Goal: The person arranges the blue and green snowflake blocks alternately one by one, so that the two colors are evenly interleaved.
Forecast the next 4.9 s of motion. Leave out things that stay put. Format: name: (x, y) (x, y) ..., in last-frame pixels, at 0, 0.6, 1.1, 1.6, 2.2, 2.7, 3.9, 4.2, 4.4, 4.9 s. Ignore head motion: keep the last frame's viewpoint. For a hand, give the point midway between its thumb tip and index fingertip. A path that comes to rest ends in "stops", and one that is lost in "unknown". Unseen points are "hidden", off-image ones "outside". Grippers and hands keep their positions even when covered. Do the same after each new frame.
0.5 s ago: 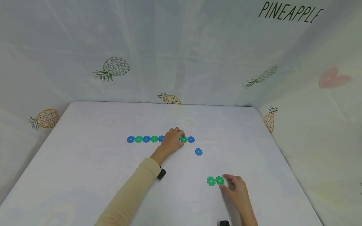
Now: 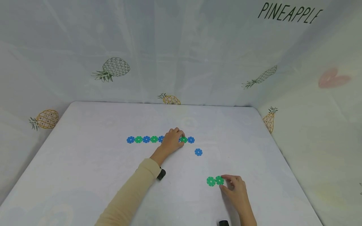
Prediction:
green snowflake block: (219, 180) (219, 180) (219, 180) (219, 180) (219, 180) (219, 180) (219, 172) (216, 160) (212, 154) (204, 144)
left hand: (185, 141) (185, 141) (187, 140) (191, 140) stops
right hand: (224, 184) (224, 185) (224, 184) (224, 185) (223, 185) (223, 184) (223, 175) (220, 163) (216, 156) (208, 145)

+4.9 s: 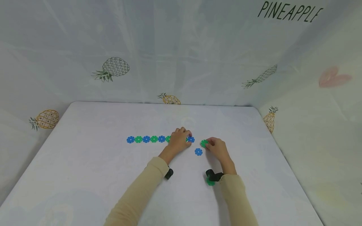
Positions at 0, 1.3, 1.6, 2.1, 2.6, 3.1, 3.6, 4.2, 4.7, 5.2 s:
green snowflake block: (204, 144) (198, 139) stops
right hand: (208, 145) (200, 140) (200, 140) (200, 140) (200, 140) (200, 140) (201, 139) (202, 143) (202, 148) (201, 153)

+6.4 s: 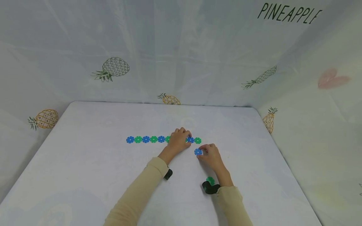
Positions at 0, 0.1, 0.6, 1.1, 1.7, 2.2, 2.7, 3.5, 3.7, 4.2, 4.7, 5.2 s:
blue snowflake block: (198, 152) (198, 152) (198, 152) (200, 150) (203, 147) (206, 143) stops
right hand: (200, 154) (200, 154) (200, 154) (202, 152) (207, 148) (211, 144) (211, 142) (212, 142) (212, 141) (211, 143) stops

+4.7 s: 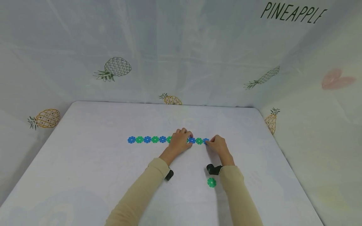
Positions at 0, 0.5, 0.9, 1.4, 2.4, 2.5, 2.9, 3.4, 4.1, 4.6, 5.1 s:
right hand: (211, 144) (211, 144) (210, 145) (210, 145) (214, 164) (214, 168) (217, 179) (217, 187) stops

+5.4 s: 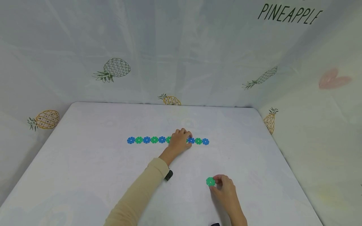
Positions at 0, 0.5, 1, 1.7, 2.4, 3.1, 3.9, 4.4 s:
green snowflake block: (210, 181) (211, 180) (214, 171) (215, 151) (214, 142) stops
right hand: (214, 186) (215, 184) (219, 174) (221, 153) (220, 144) stops

